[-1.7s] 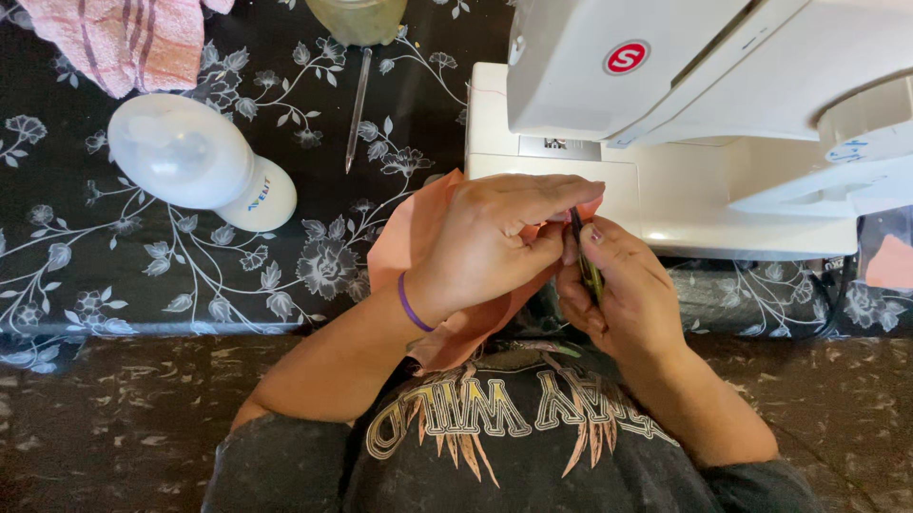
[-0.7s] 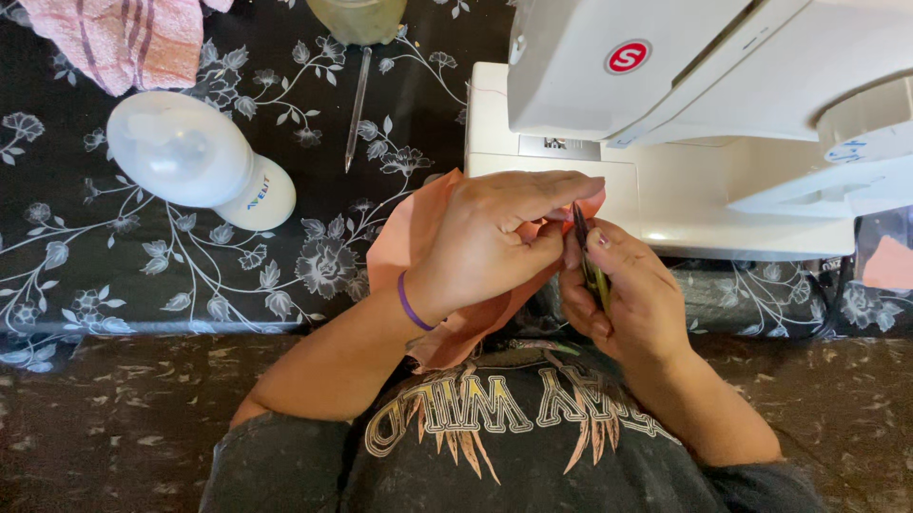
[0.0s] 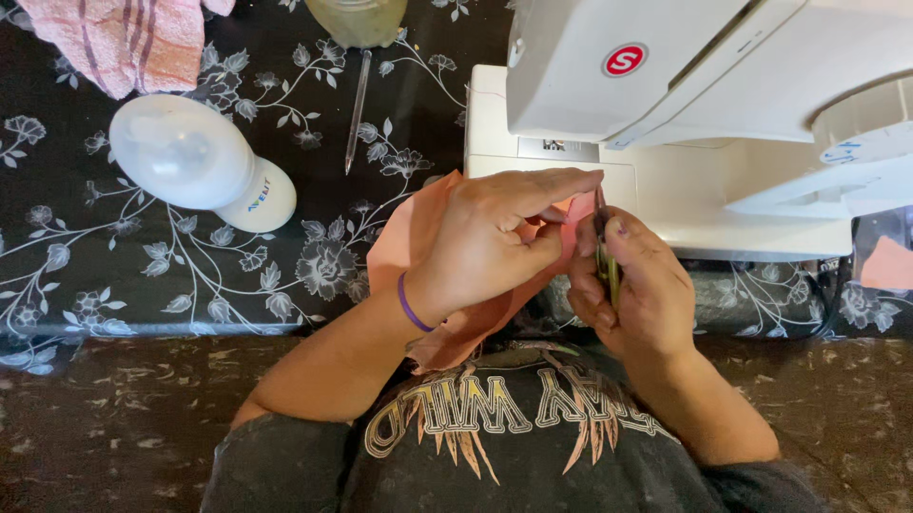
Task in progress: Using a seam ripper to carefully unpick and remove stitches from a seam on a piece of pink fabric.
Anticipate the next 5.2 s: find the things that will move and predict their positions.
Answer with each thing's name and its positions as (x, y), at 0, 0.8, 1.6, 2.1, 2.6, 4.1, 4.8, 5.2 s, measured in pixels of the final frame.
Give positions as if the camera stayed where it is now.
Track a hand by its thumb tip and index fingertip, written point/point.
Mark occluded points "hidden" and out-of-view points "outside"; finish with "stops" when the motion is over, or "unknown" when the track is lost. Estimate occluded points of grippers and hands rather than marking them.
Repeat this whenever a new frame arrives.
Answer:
pink fabric piece: (482, 306) (519, 323) (518, 335) (517, 335) (523, 337) (523, 337) (572, 332) (581, 333)
yellow-handled thread snips: (605, 249) (662, 251) (669, 269) (670, 260) (677, 260) (677, 275) (678, 280) (672, 282)
left hand: (543, 221)/(597, 177) (558, 252)/(579, 219) (563, 258)/(589, 211) (555, 261)/(567, 220) (563, 263)/(572, 253) (531, 242)/(538, 257) (573, 274)/(574, 275) (576, 273)/(579, 274)
right hand: (613, 223)/(585, 247) (580, 228)/(639, 258) (582, 252)/(649, 270) (591, 250)/(651, 268) (592, 254)/(656, 267) (590, 262)/(652, 286) (581, 264)/(645, 288) (591, 264)/(652, 292)

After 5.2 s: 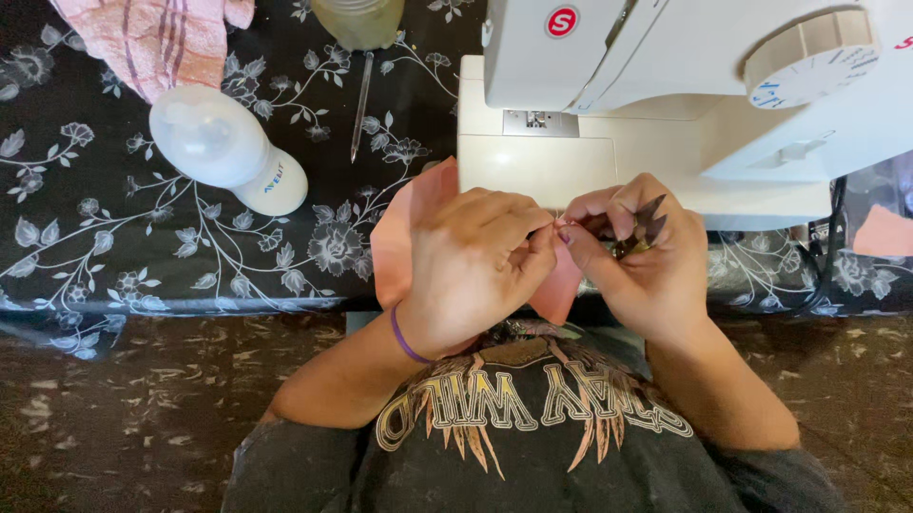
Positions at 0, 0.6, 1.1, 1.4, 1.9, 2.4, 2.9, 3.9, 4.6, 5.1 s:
pink fabric piece: (556, 282) (553, 282) (548, 285) (549, 285) (543, 285) (558, 259) (551, 259) (419, 233) (438, 228) (435, 230)
yellow-handled thread snips: (638, 232) (638, 229) (639, 230) (639, 230) (648, 219) (650, 224) (659, 233) (676, 244) (588, 316) (582, 322)
left hand: (547, 225)/(550, 226) (539, 215)/(544, 227) (535, 216)/(542, 217) (541, 219)/(547, 224) (556, 254)/(549, 235) (545, 248)/(549, 232) (538, 259)/(535, 249) (555, 270)/(573, 260) (565, 259)/(590, 244) (563, 263)/(583, 252)
right hand: (565, 222)/(619, 241) (559, 222)/(612, 238) (561, 225)/(616, 238) (562, 226)/(613, 240) (574, 225)/(632, 228) (566, 231)/(628, 239) (562, 248)/(635, 248) (596, 240)/(653, 250) (577, 290)/(560, 328) (568, 292)/(560, 330)

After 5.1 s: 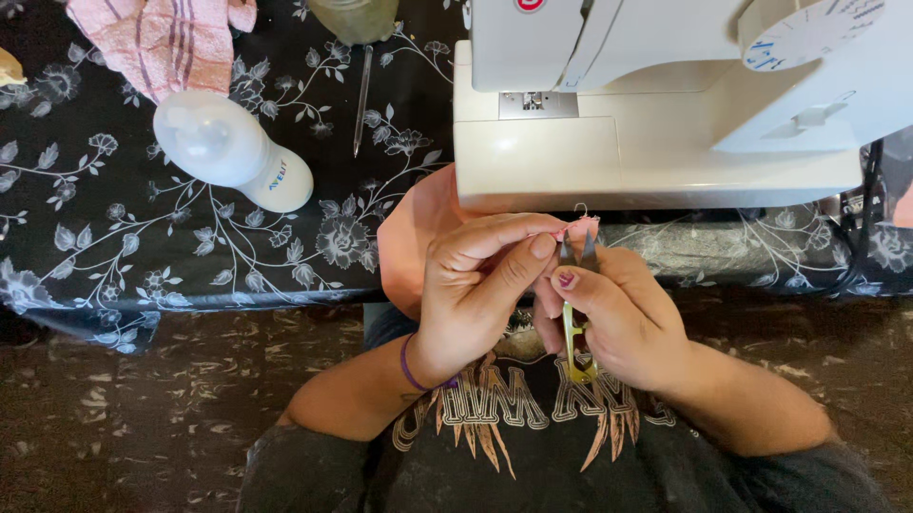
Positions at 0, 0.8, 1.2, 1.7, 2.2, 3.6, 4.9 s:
yellow-handled thread snips: (576, 305) (579, 308) (580, 307) (582, 307) (580, 309) (580, 315) (586, 327)
right hand: (558, 275)/(556, 314) (557, 280)/(561, 323) (560, 278)/(563, 317) (560, 279)/(561, 319) (558, 281)/(560, 320) (557, 286)/(559, 325) (563, 298)/(563, 336)

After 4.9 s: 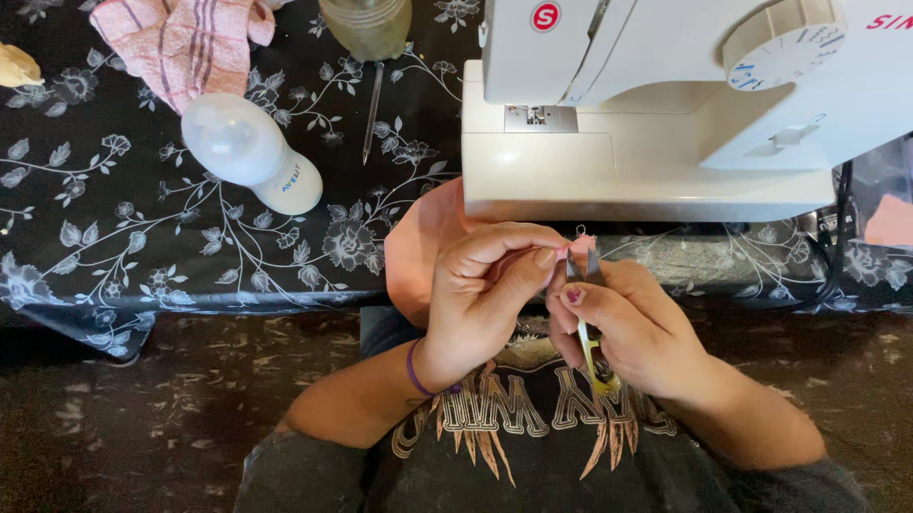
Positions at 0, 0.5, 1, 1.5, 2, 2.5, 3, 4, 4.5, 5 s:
pink fabric piece: (425, 228) (423, 228) (421, 226) (411, 228) (439, 230) (438, 221) (448, 222) (435, 224) stops
yellow-handled thread snips: (589, 322) (588, 322) (603, 307) (603, 310) (604, 314) (604, 317) (598, 308) (624, 249) (627, 243) (622, 263)
left hand: (556, 255)/(569, 243) (556, 257)/(567, 246) (555, 248)/(567, 234) (535, 231)/(545, 230) (557, 266)/(571, 238) (562, 256)/(570, 226) (564, 263)/(576, 228) (558, 248)/(561, 242) (549, 243)/(558, 242) (553, 248)/(557, 259)
right hand: (567, 295)/(567, 331) (562, 292)/(565, 333) (589, 277)/(566, 320) (570, 248)/(578, 253) (573, 286)/(566, 280) (588, 322)/(565, 340) (608, 282)/(555, 325) (582, 253)/(579, 248) (582, 253)/(579, 261) (570, 254)/(570, 237)

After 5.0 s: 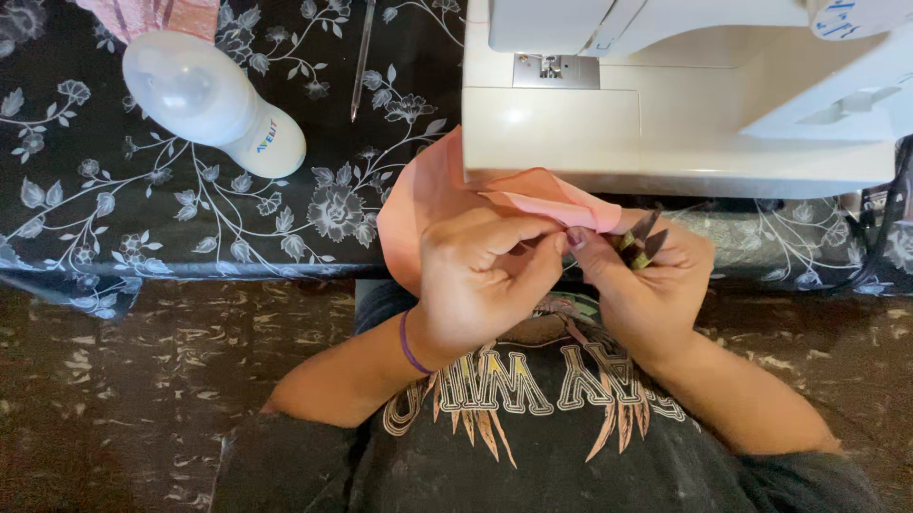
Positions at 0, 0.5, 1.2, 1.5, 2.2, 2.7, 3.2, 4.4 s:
yellow-handled thread snips: (636, 248) (631, 253) (632, 224) (617, 227) (585, 274) (583, 268) (581, 263) (576, 256)
right hand: (578, 235)/(579, 216) (572, 242)/(576, 236) (576, 220)/(579, 228) (570, 232)/(574, 247) (597, 272)/(592, 329) (598, 272)/(596, 328) (593, 268)/(597, 325) (590, 262)/(597, 316)

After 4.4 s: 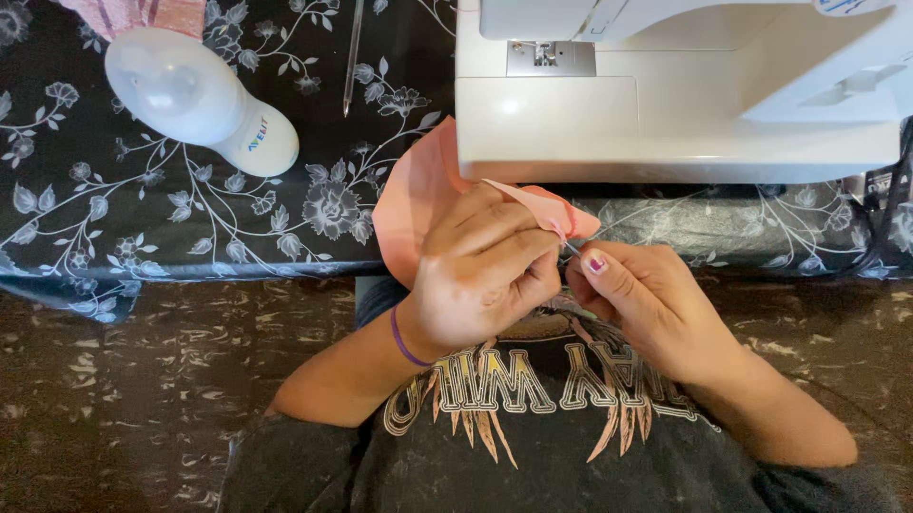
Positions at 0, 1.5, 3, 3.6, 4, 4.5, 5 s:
left hand: (540, 226)/(551, 251) (543, 223)/(554, 250) (542, 220)/(557, 243) (556, 224)/(568, 243) stops

